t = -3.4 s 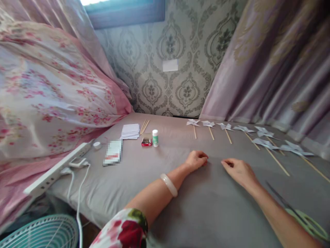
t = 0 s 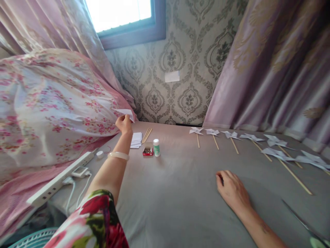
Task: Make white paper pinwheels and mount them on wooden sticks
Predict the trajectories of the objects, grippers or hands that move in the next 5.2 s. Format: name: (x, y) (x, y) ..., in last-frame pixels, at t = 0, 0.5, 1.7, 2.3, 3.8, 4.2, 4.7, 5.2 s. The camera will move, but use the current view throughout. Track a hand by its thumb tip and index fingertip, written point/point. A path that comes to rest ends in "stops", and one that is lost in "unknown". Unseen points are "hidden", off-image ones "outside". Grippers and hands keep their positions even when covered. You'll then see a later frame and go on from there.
white paper square: (126, 114) (199, 146) (212, 162) (221, 163) (207, 156) (202, 146) (200, 137) (209, 140)
green-handled scissors: (312, 234) (312, 234) (312, 234) (312, 234) (328, 244) (256, 178) (216, 173) (217, 180)
left hand: (127, 115)/(131, 116) (196, 143)/(196, 144) (213, 165)/(209, 161) (220, 174)/(213, 175) (208, 166)/(204, 167) (205, 157)/(199, 159) (203, 147)/(198, 150) (210, 151)/(206, 153)
right hand: (218, 176)/(216, 178) (219, 173)/(215, 174) (221, 168)/(223, 176) (229, 168)/(231, 174) outside (247, 187)/(248, 187) (209, 171)/(209, 182) (212, 176)/(212, 190)

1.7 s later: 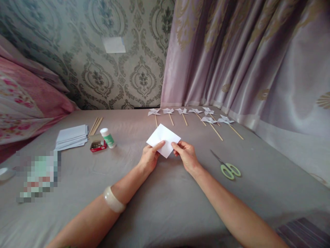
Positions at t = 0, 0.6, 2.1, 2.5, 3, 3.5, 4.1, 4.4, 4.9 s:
white paper square: (163, 140) (170, 138) (159, 135) (153, 127) (150, 118) (157, 120) (158, 121) stops
green-handled scissors: (225, 166) (225, 166) (228, 166) (196, 142) (171, 148) (171, 153) stops
left hand: (165, 142)/(162, 139) (171, 148)/(166, 151) (163, 144)/(159, 146) (158, 137)/(153, 141) (154, 128)/(150, 132) (160, 130)/(158, 133) (162, 132)/(160, 135) stops
right hand: (171, 143)/(174, 148) (177, 141)/(179, 145) (231, 176)/(241, 180) (190, 152)/(191, 151) (161, 148)/(164, 157) (163, 153)/(167, 164) (163, 154)/(170, 164) stops

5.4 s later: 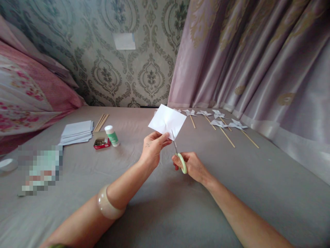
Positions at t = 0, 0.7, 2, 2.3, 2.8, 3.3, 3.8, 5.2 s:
white paper square: (168, 122) (168, 121) (170, 123) (170, 123) (170, 123) (170, 124) (162, 118) (175, 127)
green-handled scissors: (179, 156) (178, 156) (180, 155) (180, 154) (180, 154) (180, 154) (185, 148) (199, 139)
left hand: (171, 134)/(168, 136) (172, 134)/(168, 135) (174, 135)/(171, 138) (174, 135)/(171, 138) (174, 135)/(170, 138) (174, 135)/(171, 138) (160, 128)/(156, 129) (177, 141)/(174, 141)
right hand: (171, 158)/(177, 169) (169, 158)/(178, 168) (171, 156)/(178, 166) (171, 156)/(178, 166) (170, 156)/(178, 166) (171, 156)/(179, 167) (177, 149)/(180, 159) (188, 140)/(189, 148)

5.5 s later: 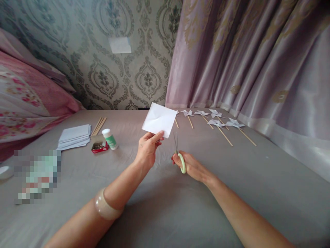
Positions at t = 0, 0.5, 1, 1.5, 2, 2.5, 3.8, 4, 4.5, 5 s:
white paper square: (160, 120) (163, 123) (164, 122) (164, 123) (164, 122) (166, 124) (168, 125) (168, 125) (161, 120) (173, 135)
green-handled scissors: (179, 155) (177, 157) (177, 156) (178, 156) (178, 156) (179, 155) (180, 154) (180, 154) (177, 159) (201, 135)
left hand: (165, 132)/(161, 135) (170, 135)/(165, 137) (170, 135)/(166, 137) (169, 135)/(166, 137) (169, 135)/(166, 137) (173, 137)/(170, 139) (175, 139)/(171, 140) (175, 139)/(172, 140) (163, 132)/(161, 131) (169, 141)/(169, 138)
right hand: (173, 155)/(175, 165) (169, 159)/(176, 168) (169, 160)/(177, 168) (168, 159)/(177, 168) (168, 158)/(178, 168) (170, 157)/(178, 167) (171, 156)/(178, 166) (171, 156)/(178, 166) (168, 164)/(173, 167) (194, 136)/(189, 141)

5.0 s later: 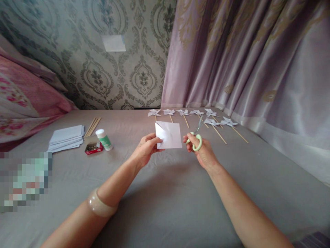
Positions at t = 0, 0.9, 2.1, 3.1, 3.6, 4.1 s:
white paper square: (169, 135) (176, 136) (162, 125) (161, 124) stops
green-handled scissors: (196, 134) (198, 136) (182, 145) (174, 155) stops
left hand: (164, 141)/(165, 138) (164, 133)/(167, 139) stops
right hand: (189, 135)/(185, 140) (185, 139)/(191, 145) (174, 144)/(177, 156) (165, 158)/(174, 166) stops

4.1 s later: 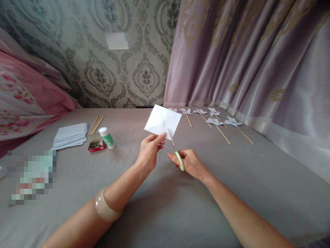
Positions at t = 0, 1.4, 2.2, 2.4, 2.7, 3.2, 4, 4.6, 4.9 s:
white paper square: (163, 122) (170, 126) (170, 126) (170, 126) (170, 126) (170, 128) (171, 133) (174, 140) (177, 136)
green-handled scissors: (176, 153) (178, 152) (178, 151) (178, 151) (178, 151) (177, 152) (199, 134) (194, 137) (197, 137)
left hand: (168, 134)/(163, 140) (173, 139)/(169, 146) (172, 139)/(169, 145) (172, 139)/(169, 145) (172, 139)/(169, 145) (171, 139)/(168, 145) (162, 140)/(163, 144) (163, 142)/(162, 147) (168, 139)/(167, 143)
right hand: (167, 157)/(178, 166) (169, 154)/(176, 162) (171, 154)/(178, 163) (171, 153)/(178, 163) (172, 153)/(178, 163) (170, 155)/(176, 163) (189, 136)/(191, 145) (183, 142)/(188, 147) (186, 140)/(189, 146)

